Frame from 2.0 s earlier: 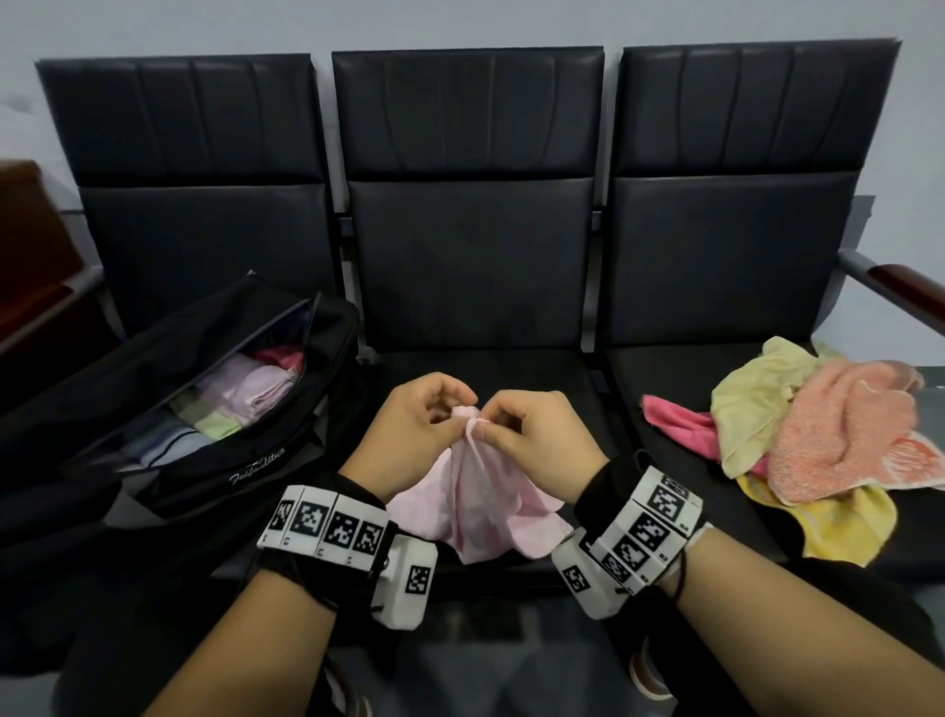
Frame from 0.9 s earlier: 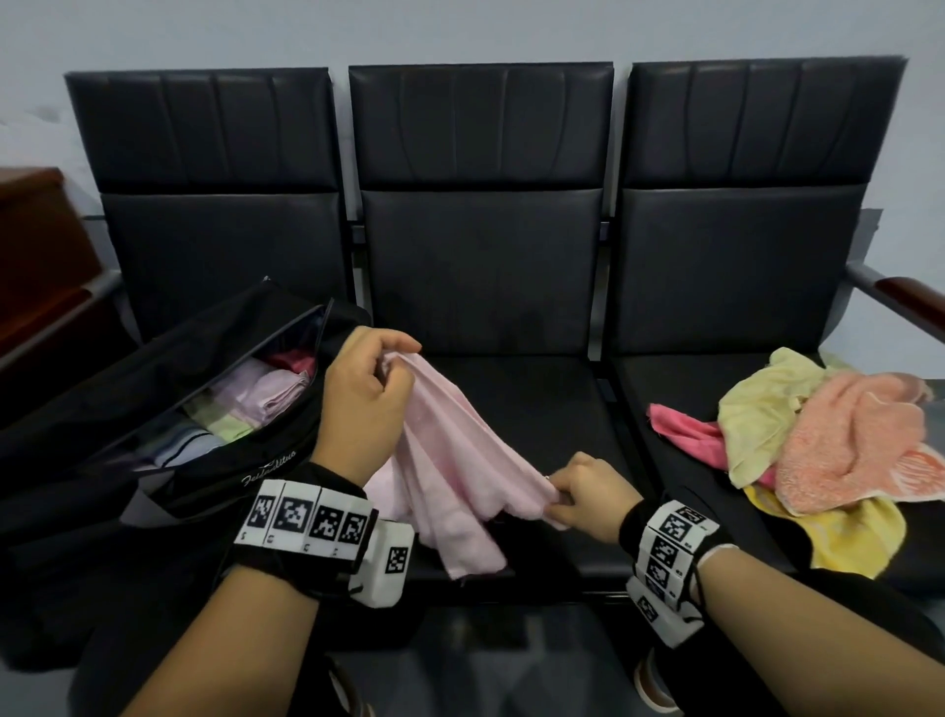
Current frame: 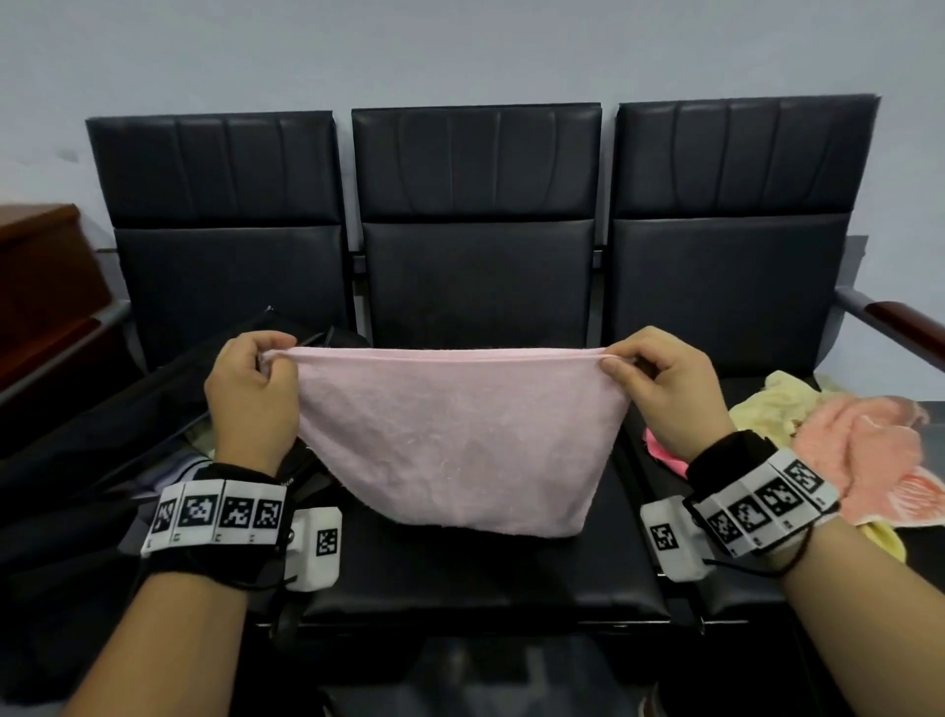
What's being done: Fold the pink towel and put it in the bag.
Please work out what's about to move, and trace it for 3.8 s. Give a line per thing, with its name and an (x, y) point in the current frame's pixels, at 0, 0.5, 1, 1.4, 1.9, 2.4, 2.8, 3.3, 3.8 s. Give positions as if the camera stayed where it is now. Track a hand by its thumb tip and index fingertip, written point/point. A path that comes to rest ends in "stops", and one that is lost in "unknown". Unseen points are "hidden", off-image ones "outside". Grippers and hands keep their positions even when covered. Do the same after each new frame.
light pink towel: (461, 436) (428, 477) (419, 478) (437, 449) (468, 373) (480, 482) (485, 535) (486, 517) (486, 526)
left hand: (274, 363)/(292, 346) (253, 359)/(275, 341) (247, 363)/(270, 346) (255, 361)/(275, 341) (305, 299)/(323, 287) (335, 463)/(352, 459) (350, 508)/(365, 502) (372, 463)/(385, 454) (375, 531)/(384, 524)
right hand: (605, 363)/(600, 363) (589, 414)/(593, 420) (585, 432)/(595, 431) (612, 365)/(610, 367) (611, 270)/(602, 268) (624, 461)/(623, 464) (615, 488)/(614, 494) (590, 454)/(590, 454) (586, 526)/(600, 530)

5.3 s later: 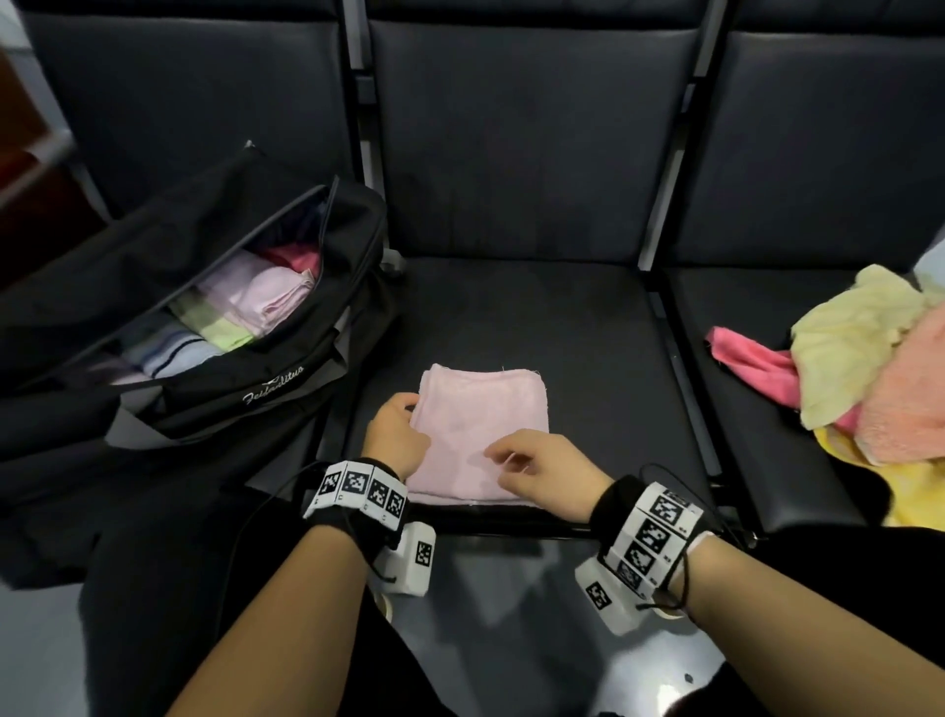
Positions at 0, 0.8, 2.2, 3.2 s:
light pink towel: (478, 430) (482, 424) (508, 441) (509, 456)
left hand: (417, 439)/(427, 404) (489, 491)/(474, 450) (448, 425)/(446, 425) (468, 445)/(466, 400)
right hand: (504, 479)/(485, 457) (536, 479)/(510, 469) (561, 427)/(561, 401) (543, 437)/(557, 431)

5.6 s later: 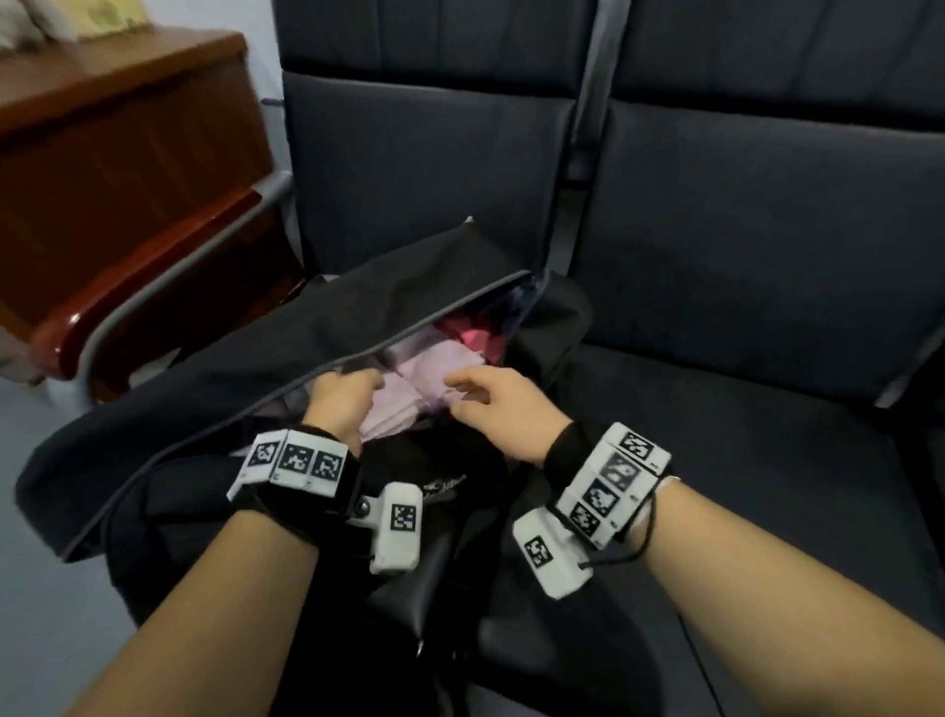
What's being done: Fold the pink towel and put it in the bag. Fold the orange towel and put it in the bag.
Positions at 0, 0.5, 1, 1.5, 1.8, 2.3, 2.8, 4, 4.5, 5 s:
light pink towel: (390, 404) hidden hidden hidden (355, 385) stops
orange patterned towel: outside outside outside outside outside (822, 689) (813, 609) (757, 655) (688, 586) (644, 509)
left hand: (389, 380)/(383, 387) outside outside outside outside outside (853, 708)/outside outside (822, 538)/(901, 564) (681, 436)/(726, 458)
right hand: (450, 408)/(439, 382) outside outside outside outside outside outside outside outside outside

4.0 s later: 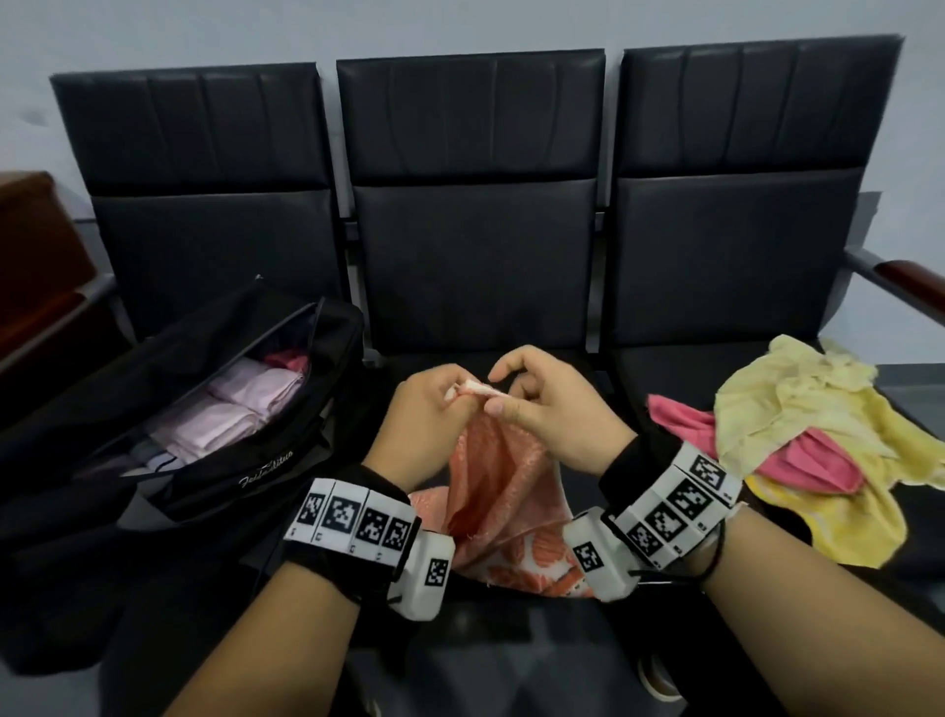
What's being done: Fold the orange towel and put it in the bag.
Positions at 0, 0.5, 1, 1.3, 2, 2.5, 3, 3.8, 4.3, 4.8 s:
orange patterned towel: (499, 495) (456, 473) (423, 433) (475, 425) (495, 488) (494, 493) (490, 500) (432, 457) (433, 401) (460, 443)
left hand: (479, 395)/(488, 401) (385, 349)/(403, 344) (308, 319)/(325, 321) (408, 326)/(410, 341) (484, 418)/(478, 393) (474, 425)/(482, 405) (480, 433)/(484, 409) (312, 342)/(329, 321) (251, 322)/(270, 295) (288, 327)/(309, 317)
right hand: (481, 402)/(491, 385) (513, 501)/(525, 500) (583, 452)/(576, 435) (567, 381)/(543, 378) (477, 429)/(478, 433) (477, 427)/(495, 429) (474, 428)/(489, 433) (558, 488)/(560, 471) (595, 331)/(591, 328) (613, 314)/(612, 318)

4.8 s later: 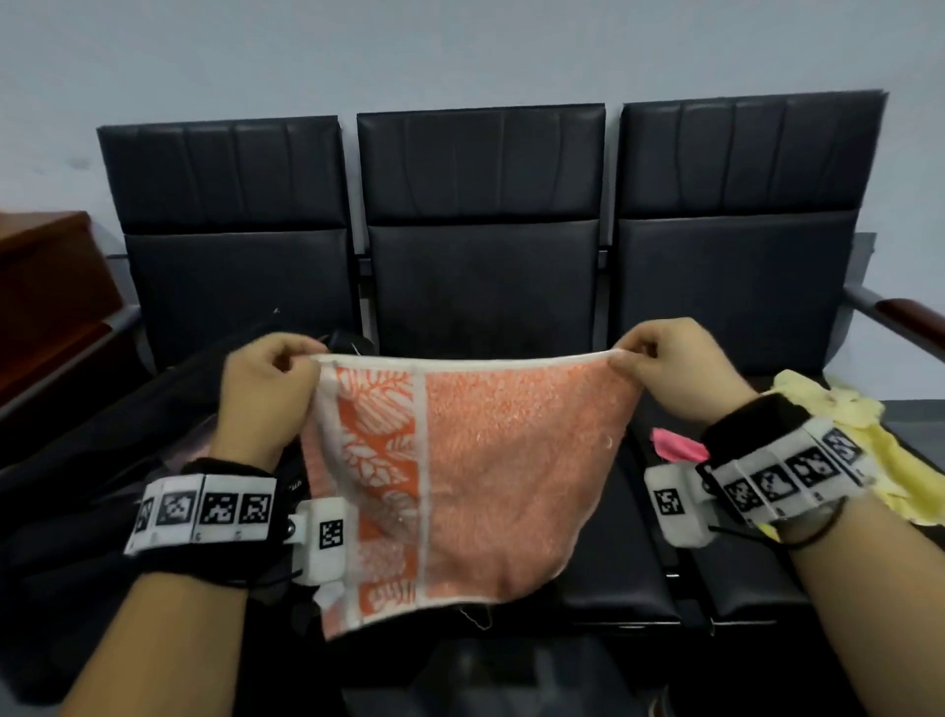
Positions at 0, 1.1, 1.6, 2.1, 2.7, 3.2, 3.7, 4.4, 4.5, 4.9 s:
orange patterned towel: (465, 476) (492, 536) (493, 519) (491, 523) (501, 530) (456, 530) (454, 529) (456, 519) stops
left hand: (306, 362)/(326, 353) (355, 539)/(372, 535) (377, 471)/(382, 461) (382, 527)/(391, 518) (419, 523)/(430, 519) (424, 526)/(420, 517) (404, 547)/(408, 514) (453, 576)/(457, 534) (438, 558)/(449, 538) (432, 568)/(442, 552)
right hand: (612, 352)/(612, 356) (611, 509)/(616, 514) (594, 461)/(590, 445) (583, 515)/(594, 512) (583, 503)/(571, 490) (465, 515)/(459, 491) (486, 572)/(475, 560) (496, 548)/(476, 529) (497, 546)/(483, 516) (510, 566)/(508, 553)

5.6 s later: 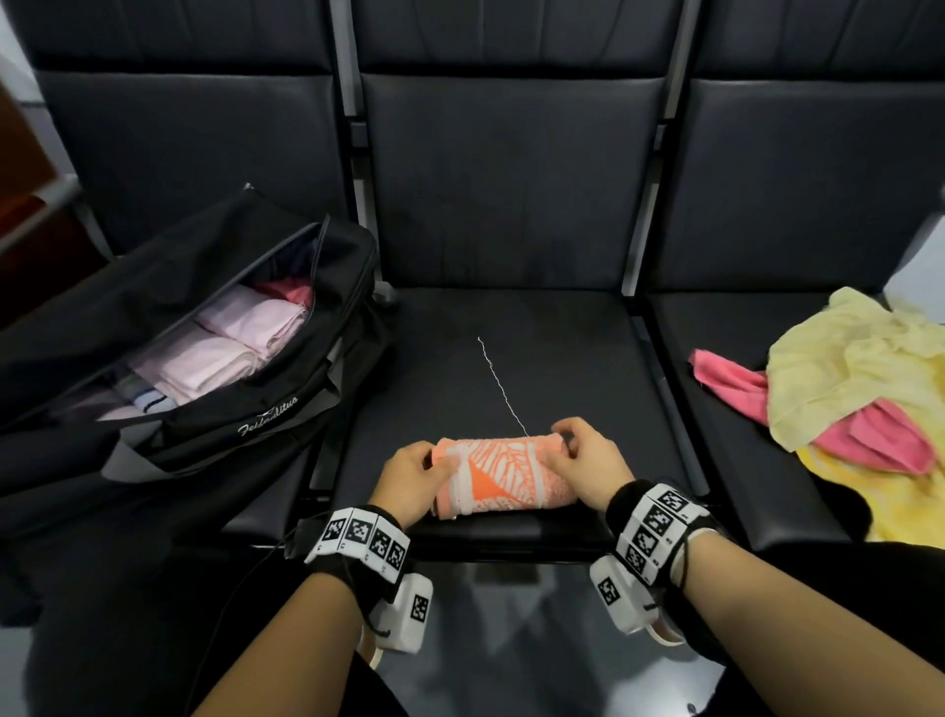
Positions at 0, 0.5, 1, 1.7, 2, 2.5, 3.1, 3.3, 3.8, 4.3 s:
orange patterned towel: (503, 475) (503, 487) (492, 479) (444, 383) (329, 361) (145, 376) (100, 385) (101, 388) (127, 391) (140, 384)
left hand: (453, 456)/(448, 467) (450, 463)/(440, 470) (475, 477)/(467, 410) (447, 384)/(433, 356) (341, 347)/(339, 335) (53, 371)/(53, 357) (101, 382)/(105, 367) (124, 391)/(122, 378) (115, 413)/(108, 394) (391, 339)/(390, 334)
right hand: (541, 451)/(550, 431) (536, 465)/(548, 461) (516, 455)/(521, 432) (459, 374)/(462, 321) (355, 375)/(352, 338) (171, 374)/(187, 361) (117, 365)/(122, 359) (121, 393)/(108, 370) (220, 420)/(211, 408) (476, 357)/(464, 360)

